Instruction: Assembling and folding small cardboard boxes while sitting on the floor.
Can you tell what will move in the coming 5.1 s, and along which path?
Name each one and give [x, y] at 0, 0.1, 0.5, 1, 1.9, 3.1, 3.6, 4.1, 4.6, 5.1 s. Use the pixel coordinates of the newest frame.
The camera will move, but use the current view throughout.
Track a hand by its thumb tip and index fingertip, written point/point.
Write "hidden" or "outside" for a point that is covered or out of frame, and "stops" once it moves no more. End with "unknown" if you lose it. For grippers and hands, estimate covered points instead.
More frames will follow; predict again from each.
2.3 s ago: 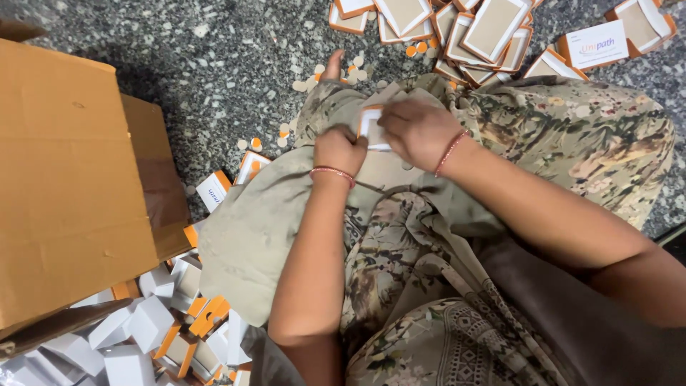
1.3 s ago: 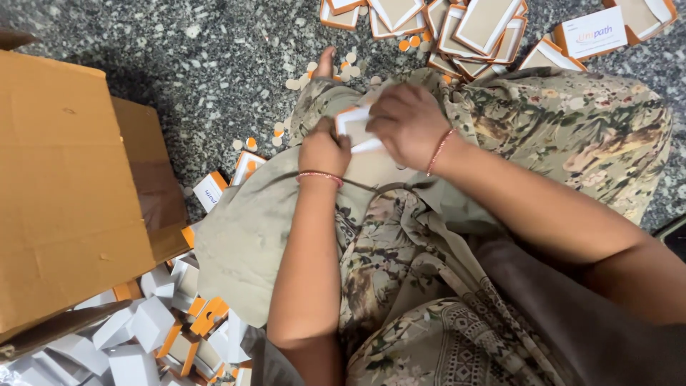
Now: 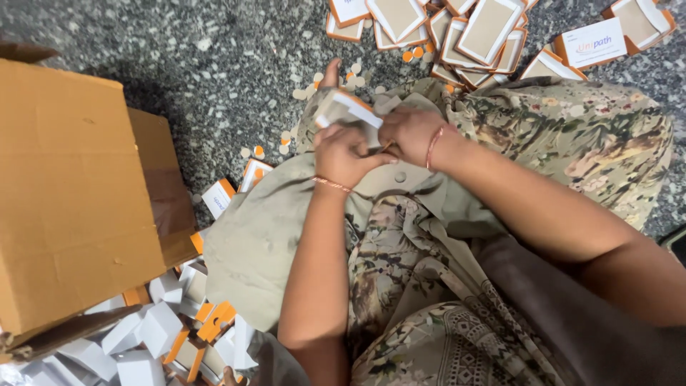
orange and white cardboard box tray: [349, 118] [363, 125] [378, 140] [377, 141] [376, 143] [380, 148] [379, 125] [390, 143] [395, 154] [393, 153]
left hand: [394, 163]/[359, 156] [353, 130]/[331, 149] [366, 140]/[337, 109] [363, 139]/[346, 106] [347, 181]/[306, 146] [302, 196]/[282, 180] [374, 117]/[347, 85] [374, 121]/[342, 102] [372, 141]/[379, 128] [380, 141]/[357, 105]
right hand: [388, 150]/[389, 143] [386, 166]/[392, 153] [392, 119]/[380, 110] [387, 131]/[380, 129] [382, 122]/[382, 124] [386, 129]/[383, 130] [387, 106]/[384, 107] [396, 116]/[391, 112] [403, 127]/[395, 127] [405, 135]/[397, 134]

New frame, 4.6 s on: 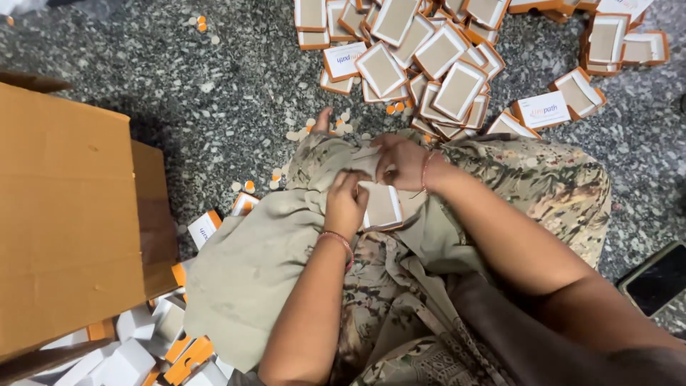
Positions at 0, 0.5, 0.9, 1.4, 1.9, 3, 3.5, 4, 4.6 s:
orange and white cardboard box tray: [379, 202] [377, 201] [374, 201] [372, 194] [375, 177] [361, 160] [358, 173] [352, 174] [395, 53]
left hand: [359, 189]/[366, 178] [366, 190]/[345, 156] [359, 185]/[354, 172] [353, 179]/[349, 176] [357, 186]/[355, 208] [363, 194]/[359, 162] [363, 195]/[351, 183] [386, 205]/[367, 199] [347, 165]/[309, 137]
right hand: [387, 178]/[380, 177] [389, 185]/[381, 184] [379, 184]/[379, 174] [374, 175]/[369, 172] [363, 209]/[374, 187] [385, 186]/[381, 173] [384, 192]/[382, 178] [382, 197]/[375, 190] [414, 106]/[410, 84]

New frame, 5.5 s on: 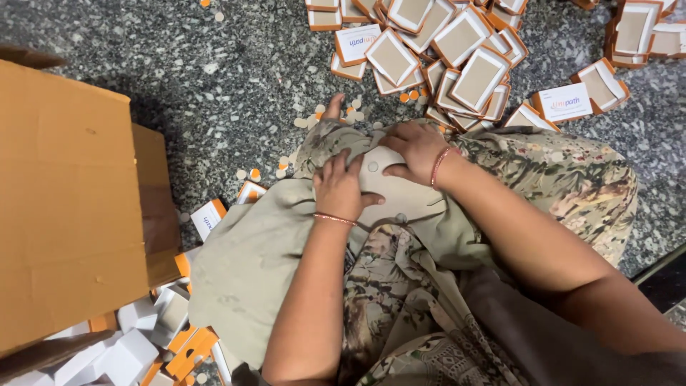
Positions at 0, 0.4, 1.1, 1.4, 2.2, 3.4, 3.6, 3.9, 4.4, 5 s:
flat die-cut cardboard box blank: [392, 187] [392, 189] [395, 197] [399, 194] [398, 199] [387, 205] [386, 208] [365, 170] [379, 165] [388, 184]
left hand: [382, 206]/[361, 156] [384, 200]/[369, 163] [372, 185]/[368, 175] [380, 189]/[375, 184] [366, 190]/[379, 149] [349, 180]/[357, 132] [354, 183]/[361, 132] [334, 176]/[342, 127] [341, 175]/[343, 144] [349, 176]/[353, 159]
right hand: [386, 176]/[382, 144] [406, 155]/[402, 156] [394, 165]/[390, 164] [410, 174]/[402, 172] [393, 151]/[393, 109] [378, 164]/[377, 159] [375, 168]/[377, 161] [377, 162]/[381, 163] [384, 166]/[382, 136] [390, 142]/[386, 128]

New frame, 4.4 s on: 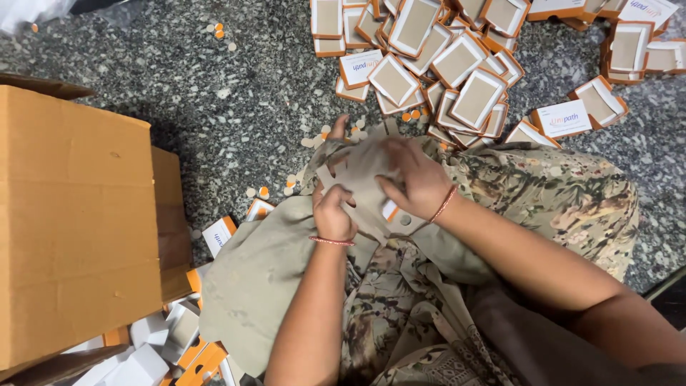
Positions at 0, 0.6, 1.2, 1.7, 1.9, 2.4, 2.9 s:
flat die-cut cardboard box blank: [371, 182] [382, 200] [379, 203] [386, 189] [386, 198] stops
left hand: [343, 190]/[344, 161] [351, 191]/[354, 175] [345, 182]/[352, 168] [378, 208]/[353, 165] [376, 206]/[371, 180] [361, 186]/[353, 175] [374, 191]/[366, 185]
right hand: [382, 181]/[379, 153] [387, 159]/[382, 146] [384, 176]/[374, 165] [406, 162]/[399, 154] [383, 182]/[373, 170] [387, 162]/[373, 156] [399, 178]/[384, 169]

